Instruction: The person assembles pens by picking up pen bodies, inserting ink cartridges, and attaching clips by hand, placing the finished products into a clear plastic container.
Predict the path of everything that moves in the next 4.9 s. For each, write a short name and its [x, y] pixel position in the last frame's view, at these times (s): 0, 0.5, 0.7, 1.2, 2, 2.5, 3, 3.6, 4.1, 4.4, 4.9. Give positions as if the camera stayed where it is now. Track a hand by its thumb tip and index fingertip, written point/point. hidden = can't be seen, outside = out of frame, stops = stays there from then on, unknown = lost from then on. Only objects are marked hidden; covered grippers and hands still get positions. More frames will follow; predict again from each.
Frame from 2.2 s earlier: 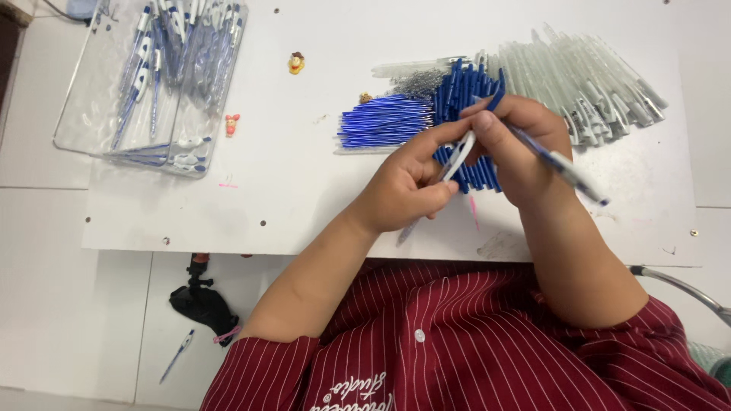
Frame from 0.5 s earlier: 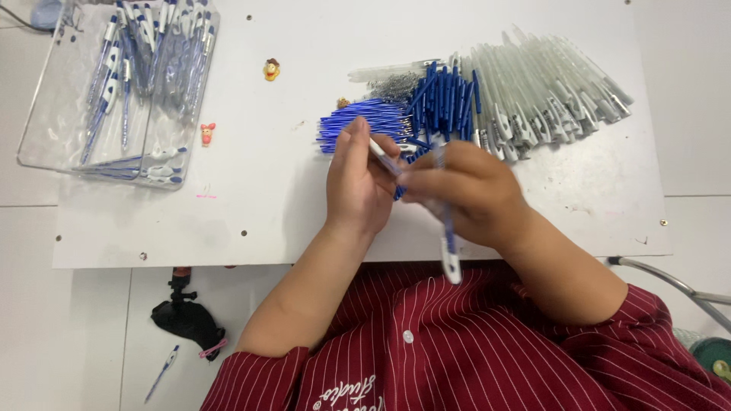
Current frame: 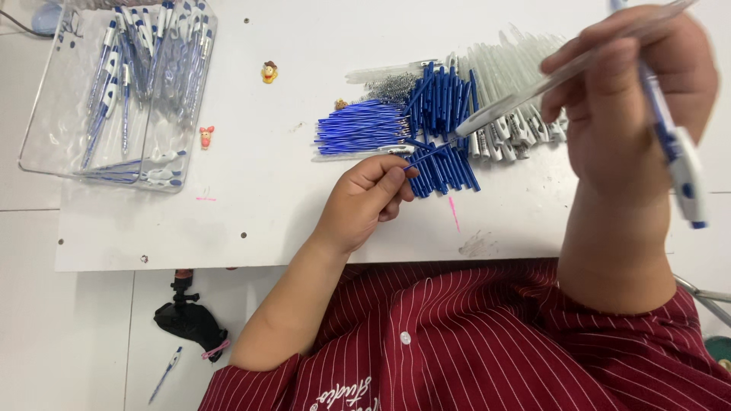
blue and white retractable pen: [666, 131] [696, 102] [643, 96] [508, 74] [654, 81] [614, 97] [670, 121] [512, 143] [500, 150] [492, 149] [523, 129]
clear pen barrel with white clip: [571, 71] [586, 46] [563, 58] [510, 43] hidden hidden hidden hidden hidden hidden hidden
clear pen barrel with white clip: hidden hidden hidden hidden hidden hidden hidden [426, 118] [401, 125] [403, 126] [408, 155]
thin blue ink refill: [425, 158] [352, 125] [349, 101] hidden hidden hidden hidden hidden hidden hidden hidden
left hand: [400, 171]/[414, 171] [339, 135]/[348, 131] [318, 107]/[326, 108] [314, 118]/[319, 110] [111, 54]/[115, 62] [132, 132]/[130, 135] [157, 88]/[156, 67] [428, 144]/[436, 115] [400, 129]/[417, 86] [399, 131]/[415, 89] [404, 154]/[426, 102]
right hand: [616, 38]/[590, 43] [680, 5]/[644, 12] [616, 7]/[608, 18] [502, 57]/[519, 58] [617, 49]/[627, 40] [578, 74]/[584, 61] [646, 45]/[638, 40] [437, 115]/[431, 112] [426, 135]/[422, 114] [421, 129]/[411, 114] [461, 83]/[437, 87]

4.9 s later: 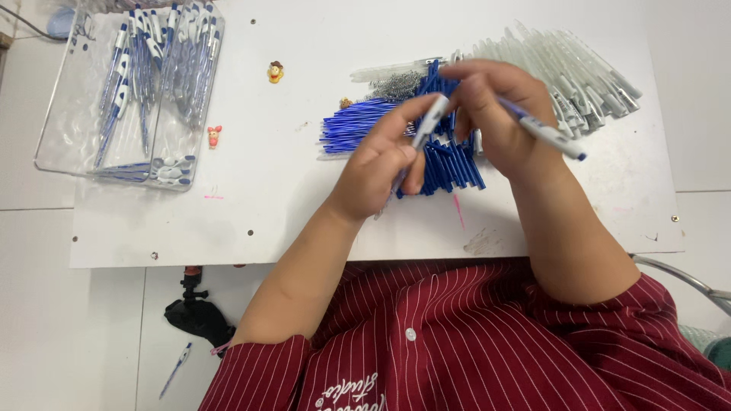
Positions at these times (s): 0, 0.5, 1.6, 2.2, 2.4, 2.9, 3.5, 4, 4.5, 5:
blue and white retractable pen: [531, 123] [568, 103] [507, 146] [620, 76] [473, 152] [440, 161] [449, 78] [442, 169] [671, 86] [591, 22]
clear pen barrel with white clip: [413, 151] [387, 154] [402, 155] [391, 144] [363, 138] [379, 127] [378, 120] [385, 124] [540, 54] hidden
dark blue pen plunger: [418, 64] [415, 71] [429, 88] [531, 69] hidden hidden hidden hidden hidden hidden
thin blue ink refill: hidden hidden hidden hidden hidden hidden hidden hidden [439, 124] [426, 96]
left hand: [409, 150]/[432, 98] [411, 143]/[425, 82] [409, 164]/[426, 82] [396, 112]/[428, 103] [359, 99]/[391, 101] [378, 105]/[399, 107] [381, 103]/[399, 103] [344, 92]/[348, 105] [419, 132]/[435, 140] [400, 115]/[411, 122]
right hand: [468, 78]/[443, 82] [532, 59]/[462, 64] [441, 116]/[454, 118] [547, 26]/[545, 37] [434, 127]/[439, 111] [445, 142]/[446, 125] [447, 67]/[466, 60] [406, 164]/[404, 127] outside/[588, 21] [543, 1]/[558, 8]

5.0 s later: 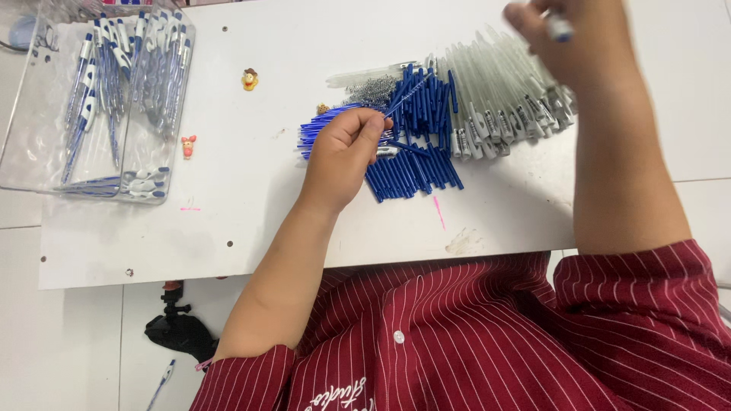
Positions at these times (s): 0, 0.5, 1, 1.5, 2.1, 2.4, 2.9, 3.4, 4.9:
blue and white retractable pen: [557, 25] [509, 64] [428, 90] [399, 116] [552, 91] [565, 130] [497, 157] [468, 151] [504, 130]
clear pen barrel with white clip: hidden hidden hidden hidden hidden hidden [361, 87] [364, 118] [397, 153]
dark blue pen plunger: hidden hidden hidden hidden hidden hidden [363, 18] [366, 58] [427, 109]
thin blue ink refill: [402, 100] [389, 100] [337, 117] hidden hidden hidden hidden hidden hidden
left hand: [377, 120]/[389, 127] [365, 119]/[376, 125] [322, 127]/[327, 125] [298, 119]/[295, 109] [104, 146]/[100, 152] [97, 116]/[110, 113] [364, 107]/[384, 90] [364, 123]/[392, 102] [391, 166]/[415, 118]
right hand: [511, 6]/[526, 12] [460, 47]/[470, 51] [393, 79]/[397, 80] [382, 88]/[402, 85] [510, 70]/[514, 59] [504, 81]/[505, 71] [440, 109]/[407, 95] [408, 132]/[400, 107] [435, 93]/[426, 104]

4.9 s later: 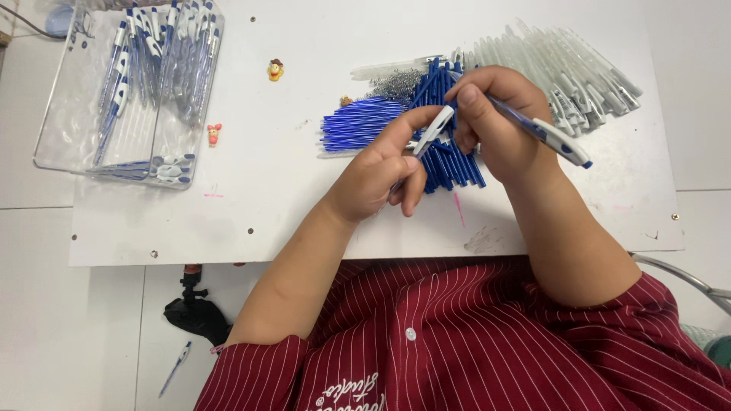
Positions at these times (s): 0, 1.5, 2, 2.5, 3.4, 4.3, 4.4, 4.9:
blue and white retractable pen: [535, 128] [494, 172] [566, 105] [368, 195] [396, 182] [664, 98] [702, 89] [602, 30]
clear pen barrel with white clip: [420, 148] [391, 150] [376, 145] [317, 126] [332, 137] [552, 48] [568, 41] hidden
dark blue pen plunger: [453, 104] [420, 80] [492, 67] [375, 170] hidden hidden hidden hidden
thin blue ink refill: hidden hidden hidden hidden hidden [441, 120] [442, 119] [420, 95]
left hand: [413, 162]/[440, 113] [404, 147]/[410, 83] [394, 125]/[400, 81] [307, 85]/[302, 61] [307, 82]/[317, 77] [414, 137]/[426, 136] [414, 136]/[427, 135] [394, 117]/[407, 118]
right hand: [463, 88]/[453, 98] [436, 128]/[408, 116] [488, 62]/[484, 69] [367, 179]/[367, 154] [373, 182]/[375, 157] [625, 0]/[595, 9] outside [563, 13]/[570, 23]

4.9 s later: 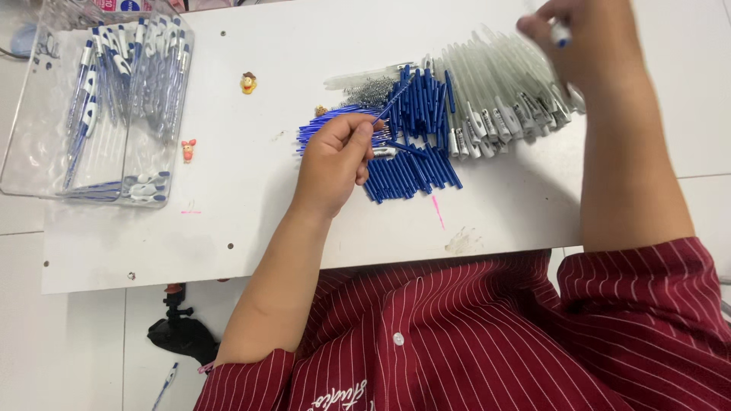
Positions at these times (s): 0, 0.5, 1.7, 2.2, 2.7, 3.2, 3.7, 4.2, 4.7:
blue and white retractable pen: [560, 34] [545, 48] [395, 107] [599, 36] [612, 67] [537, 94] [502, 107] [464, 125] [524, 100]
clear pen barrel with white clip: hidden hidden hidden hidden [54, 49] [434, 111] [373, 109] [378, 104] [387, 122]
dark blue pen plunger: hidden hidden hidden hidden hidden [468, 47] [374, 38] [390, 41] [399, 51]
left hand: [367, 126]/[380, 125] [365, 125]/[379, 126] [288, 123]/[282, 108] [119, 107]/[102, 102] [77, 101]/[83, 98] [409, 162]/[423, 148] [367, 97]/[384, 63] [374, 103]/[393, 76] [393, 121]/[392, 73]
right hand: [523, 19]/[531, 28] [503, 24]/[512, 32] [371, 84]/[377, 64] [534, 9]/[532, 1] [552, 21]/[547, 19] [441, 56]/[434, 79] [437, 73]/[410, 73] [399, 112]/[392, 99] [445, 58]/[419, 64]

